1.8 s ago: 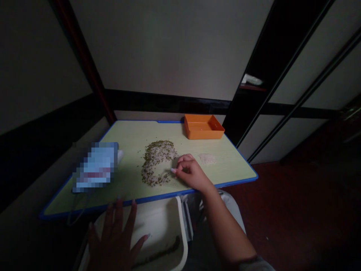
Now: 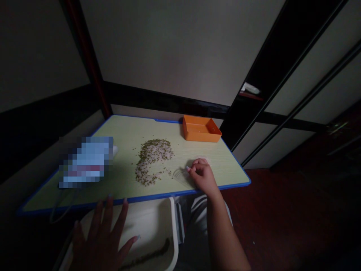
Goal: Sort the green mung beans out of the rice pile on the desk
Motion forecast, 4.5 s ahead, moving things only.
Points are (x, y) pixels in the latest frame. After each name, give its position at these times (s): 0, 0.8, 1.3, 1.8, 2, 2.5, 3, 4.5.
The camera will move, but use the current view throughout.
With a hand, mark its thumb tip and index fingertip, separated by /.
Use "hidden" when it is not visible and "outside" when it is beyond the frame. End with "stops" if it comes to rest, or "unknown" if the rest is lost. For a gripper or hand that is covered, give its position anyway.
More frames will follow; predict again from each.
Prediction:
clear plastic spoon: (181, 171) (180, 172) (180, 169) (180, 167) (179, 167) (179, 169) (180, 167) (174, 169)
right hand: (187, 168)/(191, 176) (185, 169)/(190, 177) (186, 167)/(189, 174) (187, 166)/(190, 174) (186, 166)/(189, 174) (186, 166)/(189, 174) (187, 165)/(188, 172) (181, 166)/(182, 174)

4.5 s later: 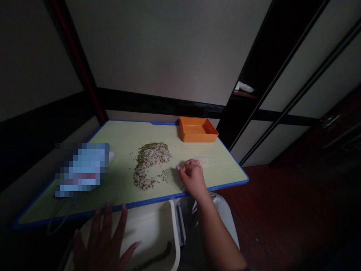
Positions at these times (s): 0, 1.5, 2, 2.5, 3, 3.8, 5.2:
right hand: (179, 168)/(181, 176) (179, 174)/(183, 181) (178, 172)/(182, 180) (185, 170)/(189, 178) (181, 173)/(184, 180) (182, 169)/(186, 178) (177, 170)/(182, 177)

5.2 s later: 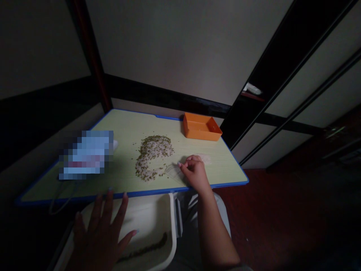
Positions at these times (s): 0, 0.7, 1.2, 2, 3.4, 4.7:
clear plastic spoon: (174, 167) (172, 167) (172, 168) (170, 168) (165, 164) (163, 170)
right hand: (179, 164)/(183, 172) (177, 165)/(182, 172) (176, 166)/(182, 173) (175, 167)/(181, 174) (169, 164)/(174, 168) (168, 168)/(173, 171)

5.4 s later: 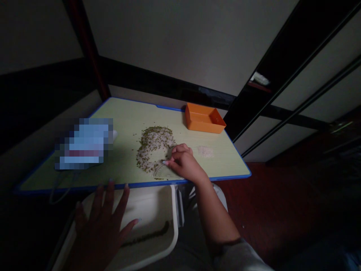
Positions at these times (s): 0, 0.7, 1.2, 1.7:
clear plastic spoon: (161, 166) (155, 171) (176, 154) (174, 162)
right hand: (165, 164)/(170, 168) (158, 169)/(167, 173) (184, 153)/(187, 161) (181, 160)/(184, 169)

